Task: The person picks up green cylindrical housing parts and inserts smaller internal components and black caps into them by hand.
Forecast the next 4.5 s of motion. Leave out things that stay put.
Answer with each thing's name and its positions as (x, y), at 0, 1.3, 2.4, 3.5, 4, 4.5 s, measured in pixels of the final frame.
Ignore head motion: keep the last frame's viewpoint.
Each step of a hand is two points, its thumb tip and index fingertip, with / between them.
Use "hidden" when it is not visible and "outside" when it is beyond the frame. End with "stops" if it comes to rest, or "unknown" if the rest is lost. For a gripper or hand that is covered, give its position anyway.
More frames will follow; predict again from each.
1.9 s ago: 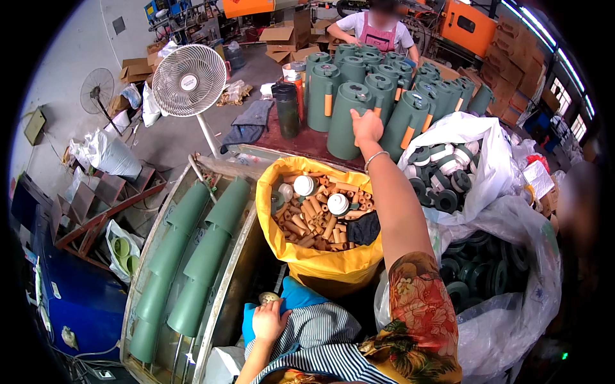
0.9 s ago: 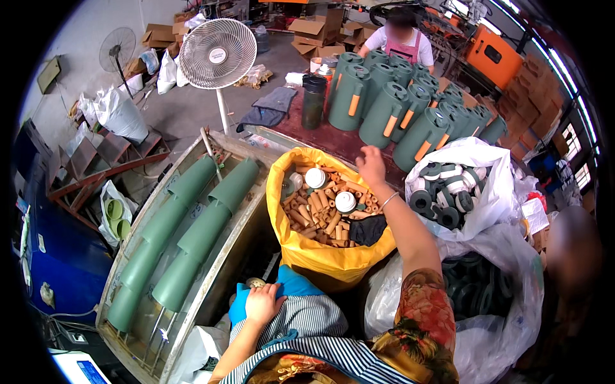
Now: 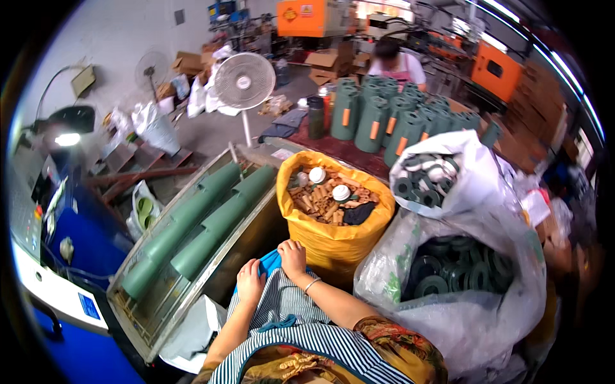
left hand: (263, 276)/(259, 264) (250, 311)/(244, 312) (249, 305)/(244, 309) (268, 312)/(263, 311) (281, 321)/(280, 318) (267, 333)/(268, 333)
right hand: (278, 250)/(279, 250) (480, 357)/outside (273, 155)/(239, 178) (231, 314)/(231, 314) (259, 314)/(249, 311) (242, 332)/(228, 324)

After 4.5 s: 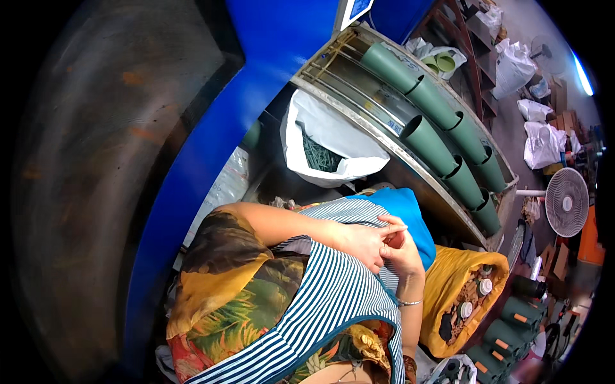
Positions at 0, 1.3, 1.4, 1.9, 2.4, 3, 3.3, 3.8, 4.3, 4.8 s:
green cylindrical jug body: hidden hidden hidden (254, 105) (351, 152) (342, 145) (378, 107) (365, 106) (378, 107) (374, 102)
left hand: (369, 266)/(368, 265) (289, 112)/(284, 111) (284, 110)/(281, 110) (247, 105)/(257, 104) (314, 123)/(325, 130) (308, 123)/(324, 134) (335, 88)/(331, 80) (359, 82)/(355, 73) (376, 118)/(388, 105) (462, 139)/(460, 130)
right hand: (381, 250)/(382, 219) (354, 209)/(360, 201) (354, 209)/(359, 202) (351, 200)/(365, 180) (345, 182)/(363, 158) (359, 168)/(355, 142) (402, 139)/(430, 125) (420, 244)/(431, 239) (395, 256)/(404, 253) (401, 260)/(406, 257)

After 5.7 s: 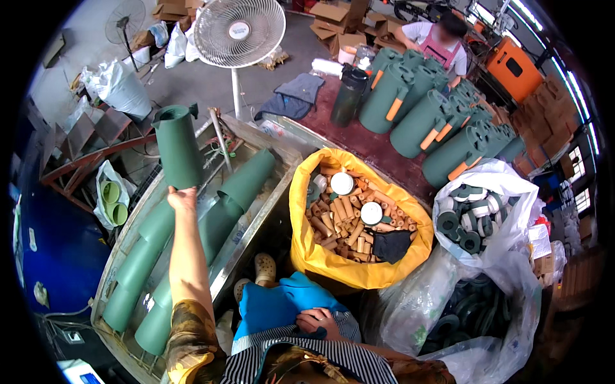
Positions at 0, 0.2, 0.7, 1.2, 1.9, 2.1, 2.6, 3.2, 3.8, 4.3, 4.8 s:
green cylindrical jug body: (179, 147) (200, 169) (241, 238) (233, 243) (235, 243) (239, 245) (244, 273) (216, 292) (245, 278) (271, 307) (298, 362)
black and purple cloth: (391, 245) (391, 245) (391, 245) (391, 245) (397, 218) (341, 232) (224, 247) (253, 248) (296, 226) (322, 246) (370, 242)
left hand: (171, 187)/(177, 174) (191, 209)/(201, 192) (226, 258)/(240, 239) (253, 217)/(235, 196) (248, 210)/(236, 196) (249, 213)/(237, 199) (224, 255)/(215, 245) (241, 344)/(225, 352) (201, 337)/(209, 321) (215, 330)/(223, 317) (222, 377)/(212, 362)
right hand: (305, 330)/(298, 320) (301, 332)/(295, 324) (251, 283)/(245, 259) (242, 270)/(237, 250) (412, 219)/(406, 215) (360, 221)/(350, 215) (224, 250)/(230, 237) (246, 275)/(240, 246) (294, 240)/(272, 218) (334, 263)/(305, 260) (341, 368)/(324, 363)

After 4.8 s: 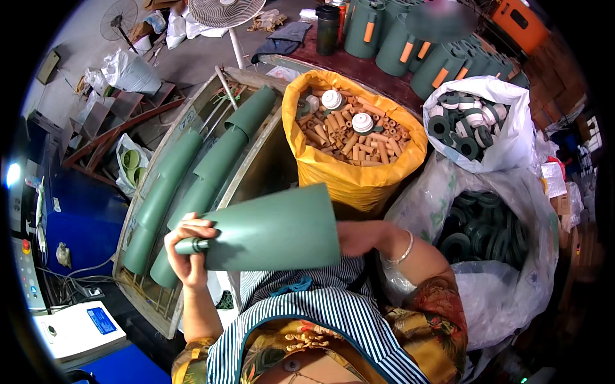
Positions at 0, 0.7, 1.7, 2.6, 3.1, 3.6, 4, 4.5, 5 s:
green cylindrical jug body: (272, 230) (283, 224) (285, 251) (291, 222) (247, 243) (259, 256) (271, 224) (282, 229) (227, 187)
black and purple cloth: (348, 131) (393, 142) stops
wooden handle tube: hidden hidden (270, 240) (234, 214) (203, 243) (230, 213) (290, 267) (307, 275) (211, 225)
dark green base ring: hidden hidden hidden (403, 190) (306, 217) (315, 250) (321, 200) (331, 208) (196, 146)
left hand: (198, 245)/(190, 229) (223, 223)/(240, 224) (237, 258)/(249, 237) (217, 235)/(220, 225) (194, 260)/(195, 247) (215, 216)/(225, 228) (254, 280)/(247, 273) (275, 282)/(282, 280) (225, 236)/(226, 220)
right hand: (324, 251)/(305, 244) (349, 145)/(346, 142) (299, 221)/(308, 201) (417, 194)/(421, 175) (321, 246)/(310, 198) (330, 293)/(311, 259) (326, 181)/(307, 184) (313, 177)/(305, 191) (365, 132)/(362, 114)

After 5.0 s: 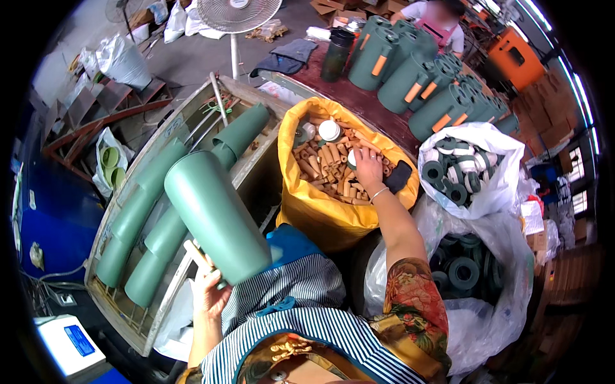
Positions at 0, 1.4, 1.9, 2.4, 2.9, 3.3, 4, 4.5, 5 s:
green cylindrical jug body: (217, 217) (233, 242) (213, 234) (214, 208) (398, 117) (385, 92) (404, 82) (423, 78) (423, 84)
wooden handle tube: (198, 256) (231, 279) (213, 273) (224, 265) (398, 185) (413, 126) (419, 87) (426, 87) (416, 82)
dark green base ring: (187, 167) (173, 283) (154, 274) (142, 222) (394, 152) (385, 125) (395, 99) (407, 93) (397, 88)
white and green stopper lid: (356, 158) (278, 259) (257, 249) (287, 227) (475, 152) (404, 67) (422, 62) (439, 62) (436, 64)
left hand: (214, 270)/(214, 251) (256, 255)/(266, 250) (242, 251)/(246, 252) (260, 249)/(247, 248) (285, 249)/(283, 231) (258, 241)/(253, 240) (265, 239)/(262, 239) (269, 239)/(264, 239) (261, 243)/(258, 239)
right hand: (358, 167)/(358, 148) (301, 251)/(287, 218) (275, 247)/(280, 200) (288, 232)/(273, 233) (413, 161)/(405, 152) (390, 87)/(400, 90) (413, 79)/(422, 85) (409, 87)/(427, 87) (355, 85)/(353, 78)

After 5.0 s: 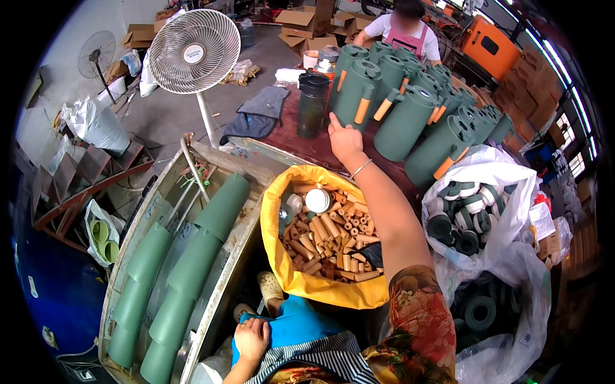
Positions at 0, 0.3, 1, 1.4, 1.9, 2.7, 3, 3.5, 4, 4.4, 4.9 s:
green jug with wooden handle: (357, 94) (374, 96) (374, 95) (391, 100) (389, 111) stops
left hand: (266, 327)/(262, 324) (257, 332)/(255, 325) (264, 326)/(262, 327) (254, 332)/(252, 330) (245, 333)/(246, 327) (256, 353)/(254, 349) (265, 344)/(258, 335) (266, 340)/(261, 332) (271, 345)/(262, 333) (268, 339)/(258, 326) (268, 340)/(259, 330)
right hand: (339, 136)/(335, 127) (360, 139)/(358, 127) (361, 137)/(358, 131) (376, 141)/(376, 129) outside unknown

